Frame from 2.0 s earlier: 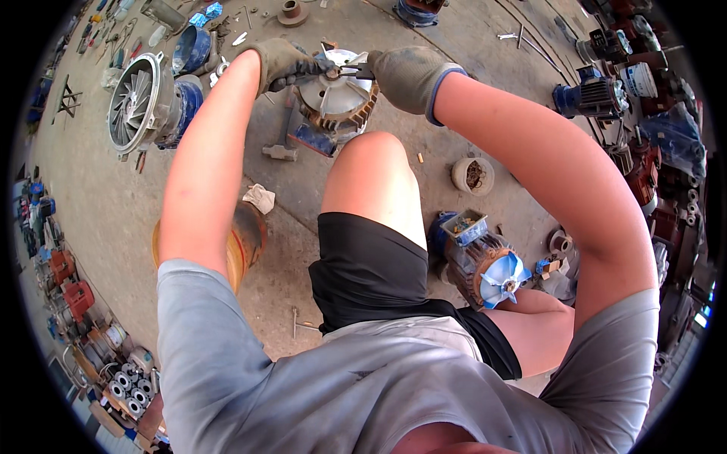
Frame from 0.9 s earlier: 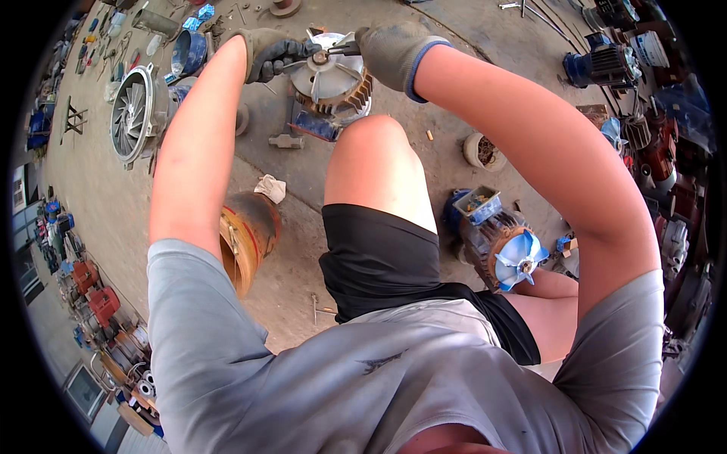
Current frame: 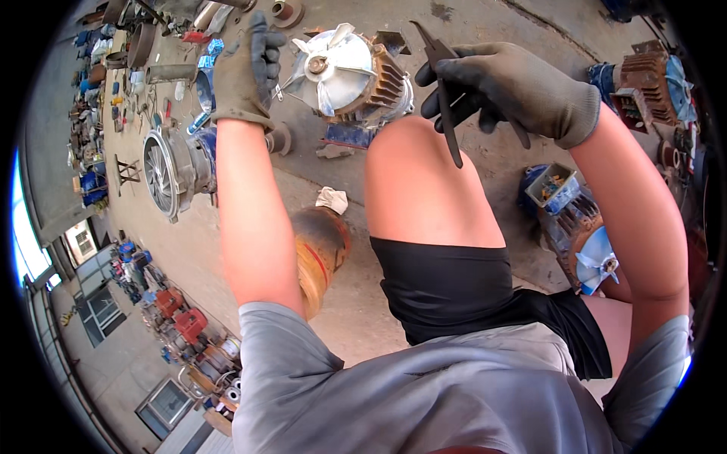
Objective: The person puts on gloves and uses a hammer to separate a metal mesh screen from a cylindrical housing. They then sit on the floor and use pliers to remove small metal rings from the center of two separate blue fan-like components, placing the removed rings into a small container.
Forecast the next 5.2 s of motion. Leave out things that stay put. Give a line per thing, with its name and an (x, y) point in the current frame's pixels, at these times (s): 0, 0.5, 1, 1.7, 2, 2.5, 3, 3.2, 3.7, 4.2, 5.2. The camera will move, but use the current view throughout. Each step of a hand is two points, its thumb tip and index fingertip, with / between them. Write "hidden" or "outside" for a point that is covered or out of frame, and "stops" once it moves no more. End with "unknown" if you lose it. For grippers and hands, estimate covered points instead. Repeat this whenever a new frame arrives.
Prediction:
black snap-ring pliers: (443, 70) (385, 40) (363, 64) (368, 59) (349, 63) (367, 49) (383, 48) hidden hidden hidden hidden
left hand: (265, 18)/(282, 36) (263, 9)/(288, 31) (277, 3)/(298, 25) (279, 4)/(300, 20) (259, 15)/(282, 29) (275, 3)/(298, 10) (273, 2)/(299, 14) (271, 6)/(297, 22) (299, 17)/(302, 4) outside/(313, 1) (308, 22)/(301, 12)
right hand: (451, 64)/(434, 81) (382, 37)/(395, 47) (363, 63)/(375, 60) (358, 54)/(369, 52) (341, 58)/(346, 58) (345, 48)/(376, 44) (356, 46)/(385, 44) (343, 57)/(368, 39) (336, 32)/(341, 21) (335, 48)/(340, 40) (328, 21)/(335, 17)

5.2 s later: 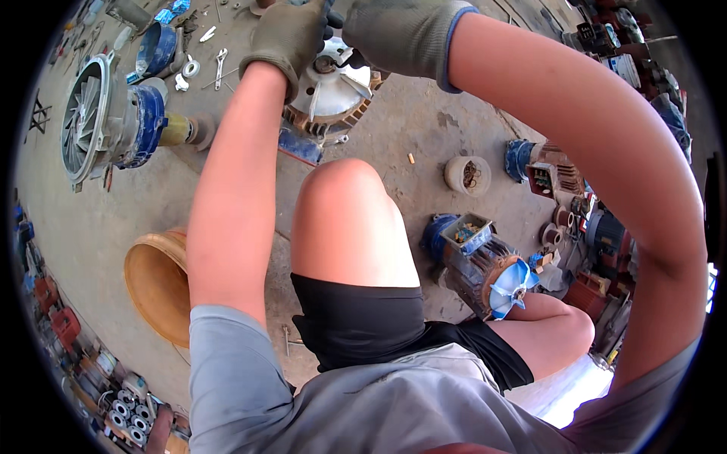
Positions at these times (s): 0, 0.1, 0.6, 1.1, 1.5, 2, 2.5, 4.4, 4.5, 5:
black snap-ring pliers: hidden hidden hidden hidden (519, 192) (477, 203) hidden (502, 26) (485, 30) (485, 31)
small white tub of rings: (467, 175) (467, 175) (467, 175) (467, 175) (467, 175) (465, 174) (482, 176) (468, 28) (456, 41) (453, 47)
left hand: (317, 21)/(314, 8) (323, 1)/(325, 18) (313, 20)/(311, 14) (306, 4)/(302, 18) outside/(315, 27) (277, 7)/(276, 23) (249, 24)/(254, 41) outside outside (525, 6)/(542, 9)
right hand: (358, 32)/(361, 31) (375, 50)/(379, 48) (358, 54)/(365, 50) (381, 80)/(391, 65) (515, 200)/(520, 198) (475, 187)/(474, 192) (499, 193)/(495, 195) (492, 18)/(490, 23) (477, 23)/(471, 24) (482, 27)/(471, 25)

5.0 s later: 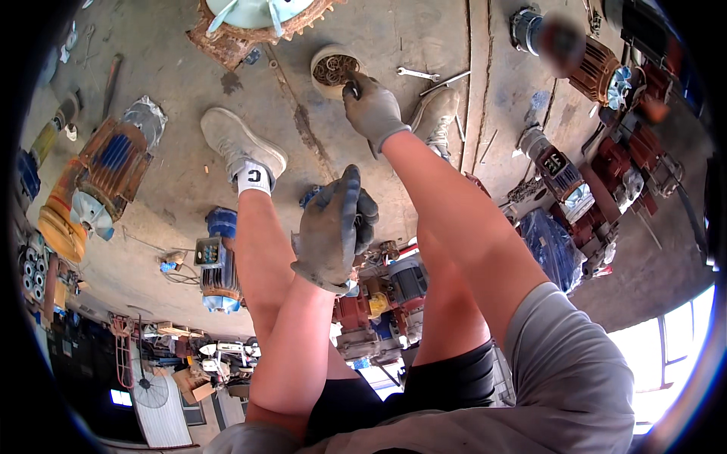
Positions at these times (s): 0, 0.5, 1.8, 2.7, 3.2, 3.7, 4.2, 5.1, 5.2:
black snap-ring pliers: (357, 96) (353, 112) (354, 107) (355, 137) (366, 125) (400, 139) (393, 209) (407, 189) (403, 189)
bunch of rusty snap rings: hidden hidden hidden hidden (356, 85) (375, 101) (353, 160) (335, 169) (343, 171)
left hand: (349, 172)/(362, 203) (332, 175)/(352, 200) (341, 175)/(356, 193) (309, 145)/(317, 137) (320, 116)/(319, 108) (338, 67)/(334, 69) (308, 139)/(349, 125) (296, 139)/(351, 115) (305, 140)/(361, 118)
right hand: (353, 92)/(353, 74) (341, 92)/(343, 88) (331, 78)/(332, 71) (342, 95)/(347, 79) (355, 104)/(353, 88) (385, 131)/(380, 106) (378, 208)/(365, 177) (374, 199)/(379, 163) (366, 196)/(377, 167)

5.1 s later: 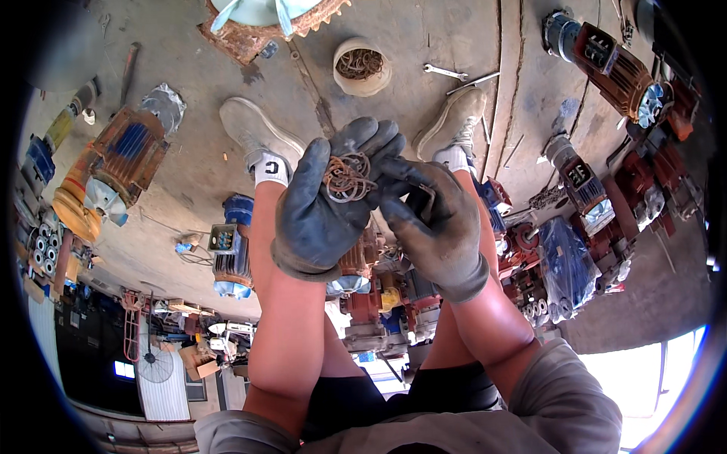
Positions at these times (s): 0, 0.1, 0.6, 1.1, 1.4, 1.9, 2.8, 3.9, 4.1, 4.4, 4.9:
black snap-ring pliers: (423, 202) (419, 201) (426, 197) (412, 200) (430, 186) (415, 226) (409, 231) (416, 82) (383, 82) (362, 88) (321, 32)
bunch of rusty snap rings: (349, 177) (358, 180) (350, 178) (370, 204) (375, 197) (381, 179) hidden hidden hidden (218, 28) (225, 52)
single metal snap ring: hidden hidden hidden hidden hidden (389, 169) (400, 157) outside outside outside outside
left hand: (310, 143)/(368, 120) (319, 145)/(379, 124) (302, 138)/(365, 130) (339, 137)/(396, 164) (361, 137)/(395, 169) (358, 129)/(394, 164) (398, 169)/(394, 143) outside outside outside (274, 18)/outside
right hand: (387, 210)/(396, 173) (380, 205)/(393, 176) (384, 201)/(397, 181) (391, 208)/(390, 177) (399, 203)/(403, 190) (399, 180)/(401, 171) (419, 166)/(407, 159) (428, 77)/(361, 73) (389, 81)/(346, 109) (349, 108)/(310, 124) (313, 59)/(295, 68)

